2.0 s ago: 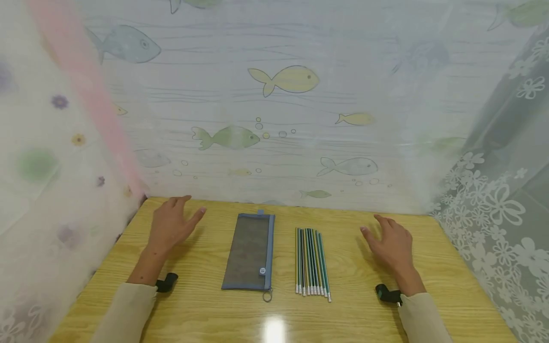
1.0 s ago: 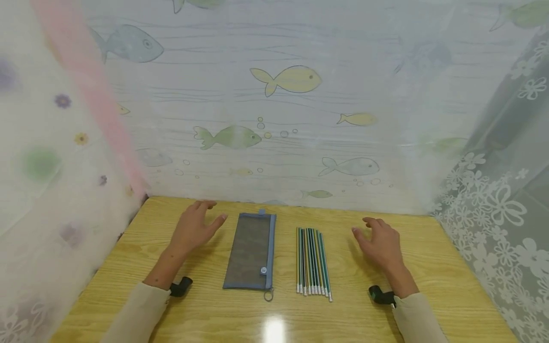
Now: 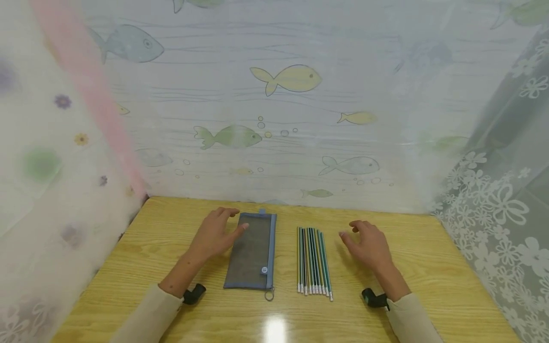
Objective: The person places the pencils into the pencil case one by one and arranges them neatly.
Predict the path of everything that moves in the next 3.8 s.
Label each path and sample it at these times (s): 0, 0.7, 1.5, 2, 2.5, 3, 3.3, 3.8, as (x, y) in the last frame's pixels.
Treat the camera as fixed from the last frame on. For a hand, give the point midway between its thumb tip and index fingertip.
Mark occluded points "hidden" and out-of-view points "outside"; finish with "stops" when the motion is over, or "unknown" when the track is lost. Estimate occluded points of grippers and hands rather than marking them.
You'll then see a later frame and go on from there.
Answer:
left hand: (240, 219) (255, 224) (268, 230) (275, 230) stops
right hand: (343, 229) (334, 235) (326, 242) (324, 246) (326, 248) (328, 255) stops

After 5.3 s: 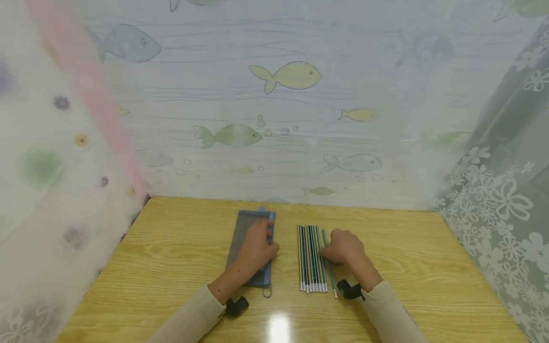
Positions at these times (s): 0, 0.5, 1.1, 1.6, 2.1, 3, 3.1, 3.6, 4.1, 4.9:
blue mesh zipper pencil case: (252, 249) (248, 249) (253, 251) (257, 248) (259, 250) (259, 252) (259, 253) (263, 254) stops
teal striped pencil: (330, 263) (331, 263) (332, 261) (330, 260) (320, 255) (295, 254) (293, 254) (287, 252) (280, 252) (250, 254)
right hand: (325, 252) (325, 253) (326, 251) (325, 249) (311, 246) (289, 244) (288, 244) (282, 242) (277, 241) (295, 238)

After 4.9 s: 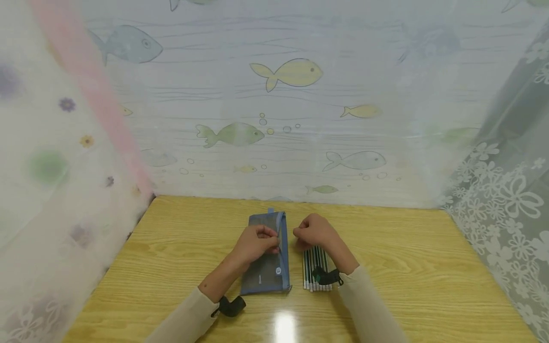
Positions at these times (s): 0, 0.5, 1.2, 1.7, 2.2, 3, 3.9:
teal striped pencil: (326, 257) (326, 257) (326, 257) (332, 257) (335, 256) (316, 253) (291, 252)
right hand: (297, 236) (319, 241) (325, 250) (329, 250) (330, 248) (312, 245) (287, 241)

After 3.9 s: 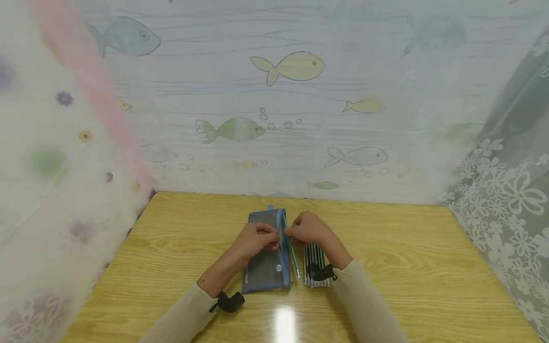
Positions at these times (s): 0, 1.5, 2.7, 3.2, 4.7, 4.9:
teal striped pencil: (292, 249) (253, 249) stops
yellow striped pencil: (323, 253) (323, 253) (323, 253) (323, 253) (319, 252) (311, 251)
right hand: (288, 238) (287, 234) (322, 241) (324, 244) (316, 239) (308, 237)

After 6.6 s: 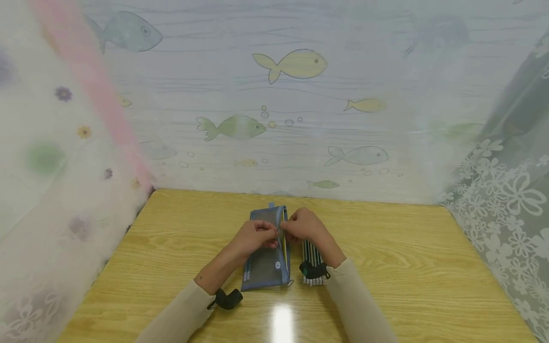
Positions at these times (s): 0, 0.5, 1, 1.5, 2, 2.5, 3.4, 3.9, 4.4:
yellow striped pencil: (285, 245) (279, 245) (257, 247) stops
right hand: (283, 232) (280, 231) (288, 231) (294, 227) (315, 234) (319, 241) (323, 241) (324, 242) (316, 238)

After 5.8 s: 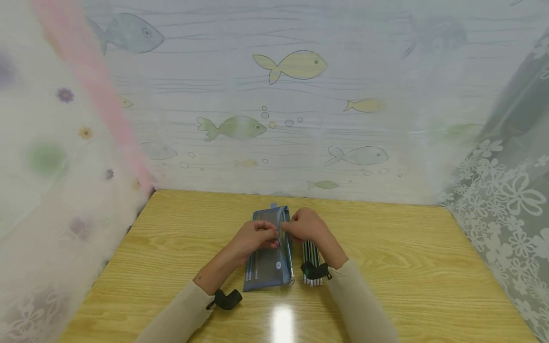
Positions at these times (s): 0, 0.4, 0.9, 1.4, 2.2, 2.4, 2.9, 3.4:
dark green striped pencil: (287, 245) (284, 245) (281, 245) (259, 246) stops
right hand: (287, 232) (280, 230) (282, 232) (286, 232) (293, 228) (299, 230) (316, 238) (318, 243)

